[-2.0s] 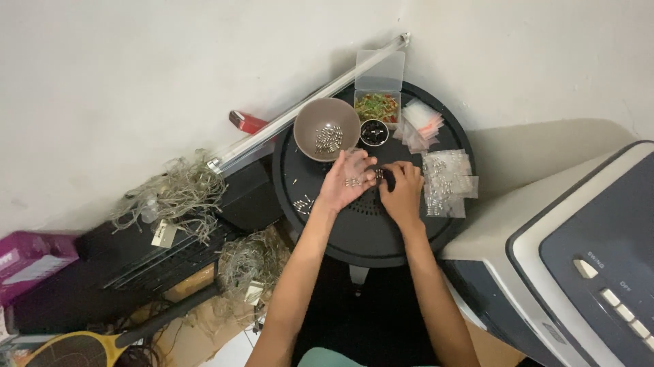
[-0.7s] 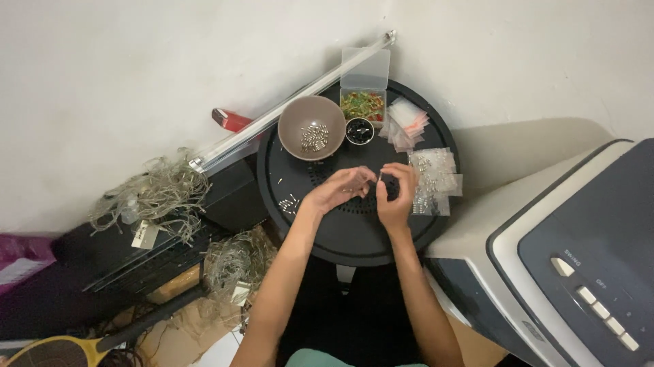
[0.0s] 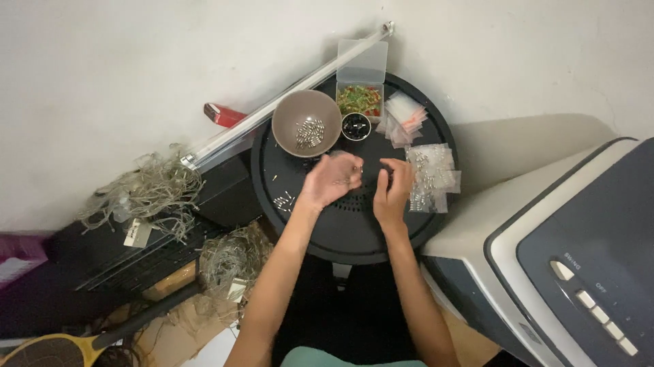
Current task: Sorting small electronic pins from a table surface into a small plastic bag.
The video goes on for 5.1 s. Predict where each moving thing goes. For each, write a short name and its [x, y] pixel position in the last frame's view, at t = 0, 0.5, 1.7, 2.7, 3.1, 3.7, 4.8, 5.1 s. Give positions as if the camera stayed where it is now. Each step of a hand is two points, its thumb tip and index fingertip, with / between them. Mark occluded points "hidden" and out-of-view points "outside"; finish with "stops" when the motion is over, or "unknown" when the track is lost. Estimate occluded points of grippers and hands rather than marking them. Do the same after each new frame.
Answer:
small clear zip bag: [343, 170] [336, 166] [336, 165] [341, 170] [330, 167] [312, 166] [353, 179] [308, 162]
left hand: [324, 152]/[356, 159] [317, 148]/[348, 151] [318, 145]/[347, 148] [327, 147]/[356, 160] [312, 147]/[344, 153] [285, 151]/[318, 147] [351, 162]/[371, 171] [283, 148]/[313, 142]
right hand: [385, 168]/[381, 161] [377, 169]/[375, 166] [371, 169]/[370, 168] [372, 166]/[370, 154] [360, 170]/[356, 165] [367, 167]/[366, 167] [375, 162]/[378, 155] [354, 170]/[349, 165]

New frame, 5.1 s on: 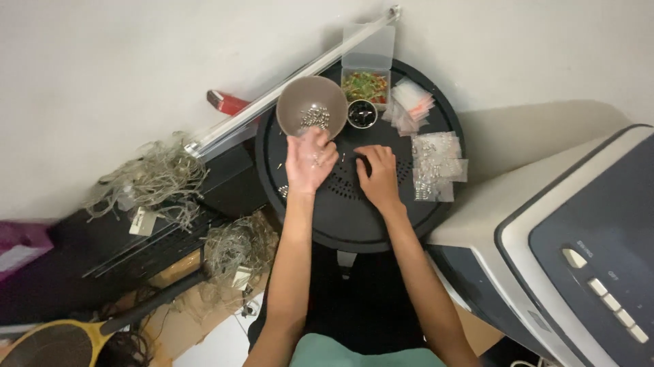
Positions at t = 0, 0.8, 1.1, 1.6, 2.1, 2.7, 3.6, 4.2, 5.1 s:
small clear zip bag: [312, 149] [339, 156] [340, 156] [354, 162] [352, 164] [336, 153] [354, 163] stops
small silver pin: [343, 156] [343, 156] [364, 151] [385, 141] hidden hidden hidden hidden hidden
small silver pin: hidden hidden hidden [329, 153] [329, 153] [346, 150] [375, 144] hidden hidden
left hand: [287, 135]/[318, 129] [325, 137]/[355, 142] [326, 136]/[356, 141] [349, 141]/[375, 151] [348, 141]/[375, 151] [317, 136]/[345, 132] [347, 142]/[372, 151] [356, 146]/[376, 155] [349, 139]/[376, 149]
right hand: [358, 157]/[354, 152] [376, 153]/[372, 148] [364, 158]/[368, 154] [389, 148]/[388, 147] [389, 147]/[388, 141] [343, 169]/[337, 157] [383, 146]/[383, 143] [373, 151]/[371, 152] [386, 149]/[378, 148]

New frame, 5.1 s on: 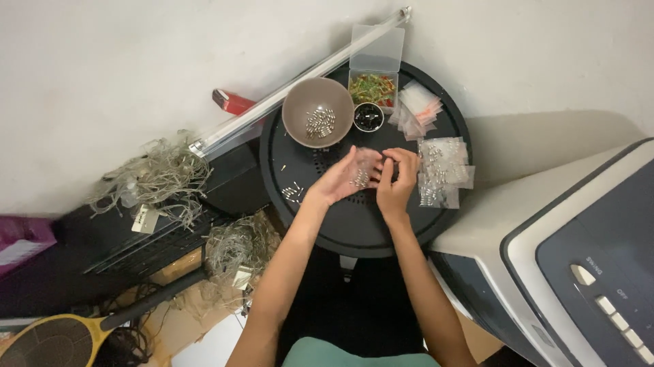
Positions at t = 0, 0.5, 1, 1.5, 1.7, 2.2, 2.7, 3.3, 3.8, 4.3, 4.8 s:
small clear zip bag: [363, 169] [362, 163] [364, 162] [369, 164] [380, 158] [385, 155] stops
left hand: [354, 144]/[382, 155] [346, 139]/[378, 147] [363, 154]/[382, 150] [370, 160]/[386, 154] [374, 166]/[388, 158] [376, 167]/[388, 157] [378, 161]/[385, 151] [368, 151]/[379, 148] [371, 153]/[370, 144] [372, 156]/[375, 150] [376, 155]/[375, 151]
right hand: [392, 156]/[384, 154] [392, 155]/[385, 153] [393, 157]/[390, 151] [382, 155]/[382, 157] [393, 152]/[395, 155] [399, 151]/[399, 153] [407, 147]/[404, 150] [398, 150]/[396, 153] [402, 151]/[399, 153] [406, 154]/[403, 153] [397, 153]/[399, 149]

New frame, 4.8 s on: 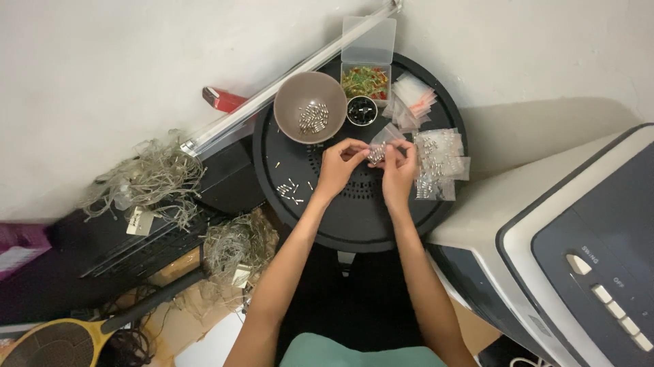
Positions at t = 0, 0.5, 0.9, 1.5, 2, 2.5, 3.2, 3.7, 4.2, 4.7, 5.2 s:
small clear zip bag: [384, 145] [382, 138] [377, 138] [376, 138] [376, 141] [375, 138] [372, 140] [369, 144] [365, 147] stops
left hand: [370, 149]/[370, 145] [366, 146]/[366, 145] [363, 146]/[362, 145] [365, 147]/[365, 145] [363, 148]/[364, 148] [365, 150]/[363, 147] [369, 148]/[367, 147] [363, 142]/[367, 140] [359, 142]/[363, 147] [356, 141]/[356, 145] [354, 142]/[349, 134]
right hand: [391, 146]/[394, 143] [371, 154]/[388, 134] [367, 157]/[383, 139] [369, 155]/[380, 142] [371, 155]/[377, 145] [372, 153]/[379, 143] [371, 153]/[374, 146] [377, 148]/[373, 146] [374, 150]/[373, 148] [367, 153]/[369, 147] [362, 156]/[367, 147]

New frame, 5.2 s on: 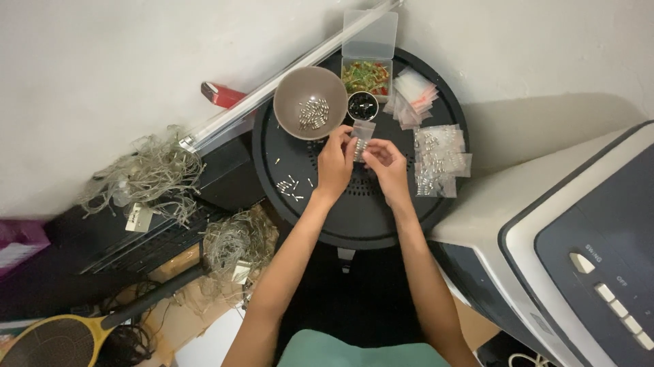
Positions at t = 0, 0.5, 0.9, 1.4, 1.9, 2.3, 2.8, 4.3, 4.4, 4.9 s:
small clear zip bag: [362, 141] [366, 139] [366, 138] [367, 138] [365, 139] [366, 139] [368, 142] [372, 151] [372, 152] [382, 148]
left hand: [354, 138]/[349, 130] [356, 139]/[353, 129] [364, 140]/[365, 138] [363, 139]/[364, 137] [362, 137]/[363, 138] [364, 137]/[364, 137] [366, 140]/[367, 141] [365, 143]/[369, 147] [365, 143]/[369, 148] [384, 163]/[379, 152]
right hand: [362, 152]/[367, 142] [362, 154]/[370, 143] [367, 150]/[374, 140] [377, 145]/[377, 140] [379, 146]/[378, 141] [370, 150]/[373, 142] [373, 146]/[373, 142] [378, 144]/[378, 145] [378, 144]/[377, 146] [392, 141]/[392, 144]

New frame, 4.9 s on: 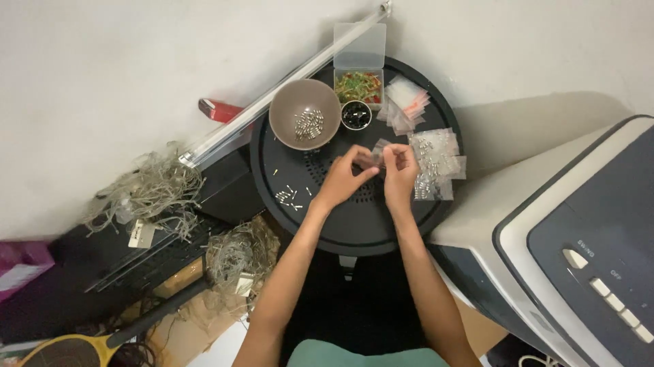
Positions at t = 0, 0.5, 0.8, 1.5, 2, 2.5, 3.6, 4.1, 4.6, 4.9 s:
small clear zip bag: [378, 154] [423, 168] [424, 181] stops
left hand: [379, 169]/[374, 159] [407, 169]/[405, 163] [417, 183]/[415, 179] [392, 151]/[390, 153] [360, 161]/[364, 151] [279, 184]/[282, 175] [328, 184]/[327, 182] [354, 170]/[350, 172] [355, 177]/[354, 176] [358, 179]/[356, 171]
right hand: [386, 148]/[386, 150] [431, 162]/[444, 155] [391, 186]/[388, 180] [378, 178]/[377, 192] [369, 178]/[371, 178] [309, 192]/[308, 183] [350, 171]/[352, 172] [371, 168]/[370, 171] [368, 175]/[366, 168] [368, 173]/[366, 168]

